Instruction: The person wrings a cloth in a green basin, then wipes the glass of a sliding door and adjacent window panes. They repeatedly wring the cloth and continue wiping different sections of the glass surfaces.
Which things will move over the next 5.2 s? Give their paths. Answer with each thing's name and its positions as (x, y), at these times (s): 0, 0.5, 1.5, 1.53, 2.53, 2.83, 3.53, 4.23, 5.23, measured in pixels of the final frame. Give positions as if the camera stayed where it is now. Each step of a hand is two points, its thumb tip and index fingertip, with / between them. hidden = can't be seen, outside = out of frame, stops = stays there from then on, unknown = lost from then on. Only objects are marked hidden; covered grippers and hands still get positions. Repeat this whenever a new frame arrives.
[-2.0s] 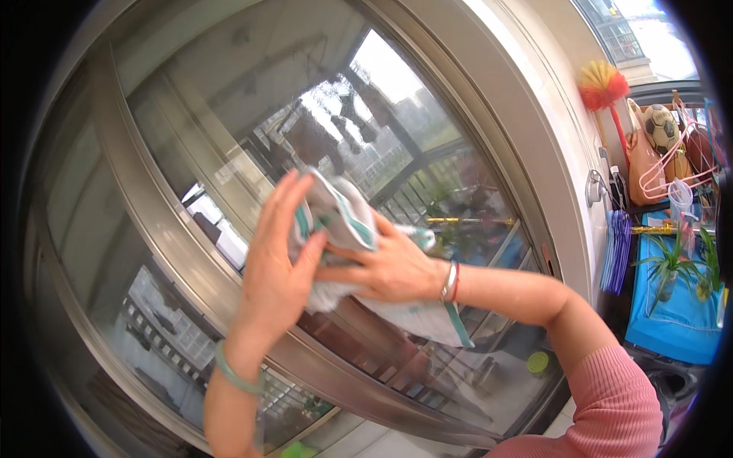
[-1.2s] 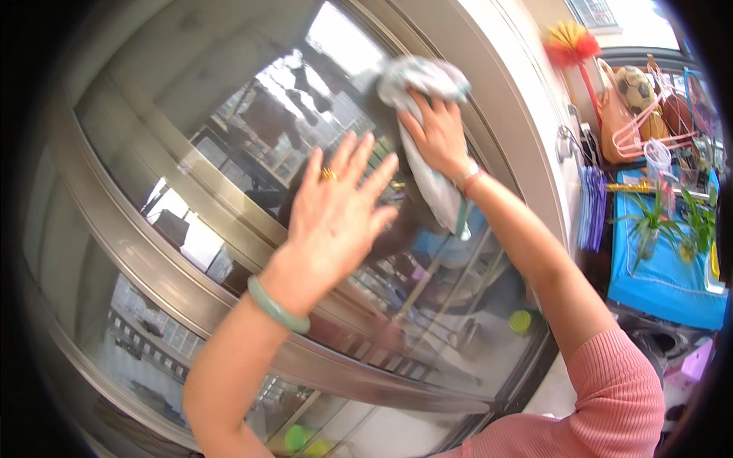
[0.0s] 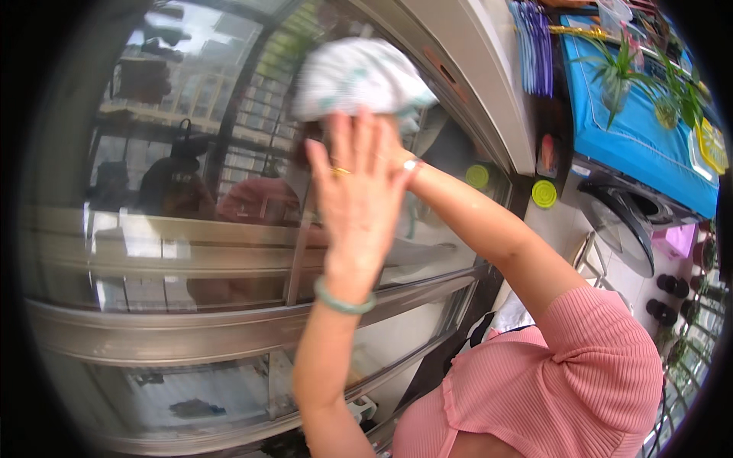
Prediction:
white cloth with teal stripes: (361, 82) (415, 215) (490, 205) (486, 209) (501, 222) (492, 245) (475, 253) (475, 282) (494, 274)
left hand: (397, 177)/(378, 124) (448, 273)/(436, 240) (493, 257)/(487, 234) (488, 264)/(483, 242) (463, 296)/(459, 294) (460, 297)/(457, 294) (455, 309)/(449, 301) (455, 306)/(438, 297) (469, 297)/(453, 288)
right hand: (334, 137)/(331, 119) (389, 247)/(388, 233) (492, 185)/(494, 186) (488, 192)/(489, 193) (503, 211)/(502, 210) (479, 248)/(480, 244) (455, 274)/(456, 269) (478, 271)/(483, 272) (498, 263)/(500, 265)

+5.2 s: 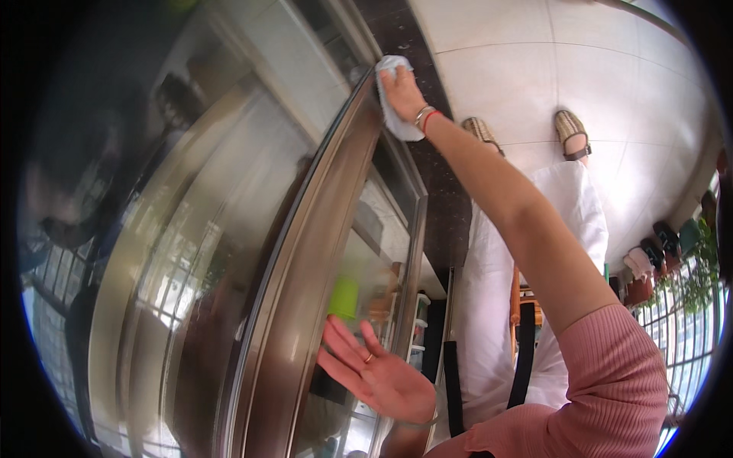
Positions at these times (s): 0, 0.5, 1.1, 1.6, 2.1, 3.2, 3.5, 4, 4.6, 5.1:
white cloth with teal stripes: (395, 97) (296, 337) hidden hidden outside outside (400, 438) outside outside (446, 434)
metal-framed sliding glass door: (361, 298) (361, 298) (361, 298) (361, 298) (361, 298) outside outside stops
left hand: (362, 378)/(316, 337) outside/(295, 430) outside outside outside outside outside outside outside (438, 435)/(441, 438)
right hand: (380, 74)/(391, 69) (300, 376)/(294, 353) unknown

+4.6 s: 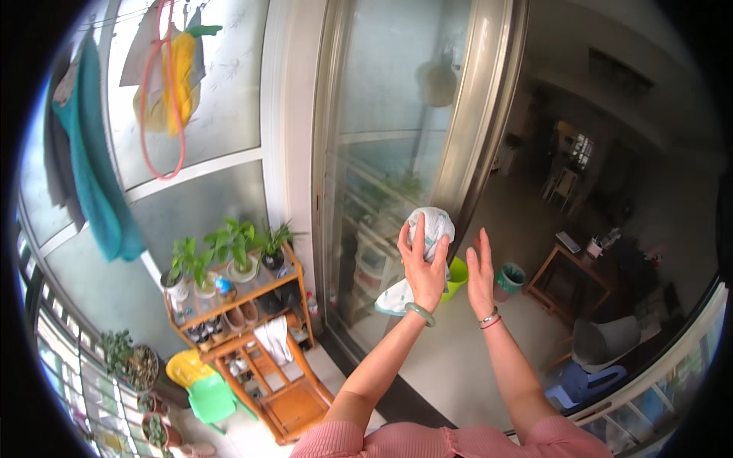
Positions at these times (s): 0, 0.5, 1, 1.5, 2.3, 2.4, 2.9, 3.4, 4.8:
white cloth with teal stripes: (426, 243) (405, 282) (414, 377) (547, 353) (609, 396) (611, 402) (594, 428) (605, 438) (640, 432)
metal-framed sliding glass door: (641, 395) (641, 395) (641, 395) (641, 395) (637, 404) (640, 407) (628, 434) (645, 443) hidden
left hand: (444, 241)/(419, 218) (423, 288)/(413, 272) (422, 359)/(418, 362) (551, 358)/(553, 347) (604, 409)/(614, 392) (604, 417)/(616, 399) (590, 440)/(604, 427) (598, 448)/(612, 438) (636, 432)/(643, 434)
right hand: (468, 254)/(479, 233) (472, 240)/(472, 226) (484, 254)/(483, 240) (596, 360)/(608, 347) (621, 390)/(648, 391) (623, 395)/(647, 401) (637, 420)/(654, 422) (646, 427)/(659, 427) unknown

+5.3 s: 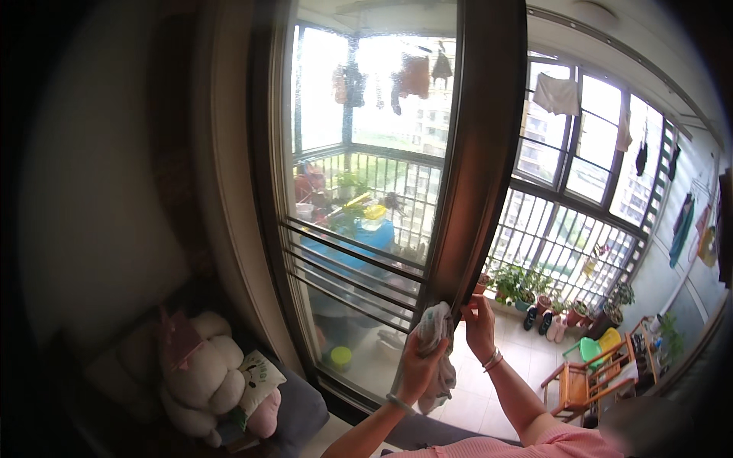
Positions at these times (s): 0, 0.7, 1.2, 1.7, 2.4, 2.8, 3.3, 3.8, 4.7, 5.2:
white cloth with teal stripes: (434, 349) (422, 324) (427, 325) (382, 242) (404, 194) (366, 171) (382, 193) (321, 127) (363, 136) (399, 104)
metal-framed sliding glass door: (372, 212) (373, 217) (371, 219) (367, 214) (358, 206) (355, 207) (351, 184) stops
left hand: (443, 340)/(431, 325) (416, 316)/(421, 308) (413, 302)/(425, 297) (405, 271)/(395, 247) (423, 208)/(424, 187) (391, 197)/(391, 181) (396, 215)/(396, 181) (346, 130)/(338, 117) (395, 169)/(397, 136) (429, 107)/(439, 86)
right hand: (463, 306)/(466, 299) (464, 306)/(468, 302) (460, 306)/(465, 299) (468, 269)/(492, 253) (425, 215)/(449, 183) (460, 218)/(493, 196) (431, 205)/(448, 177) (337, 159)/(339, 125) (357, 148)/(371, 117) (403, 87)/(398, 58)

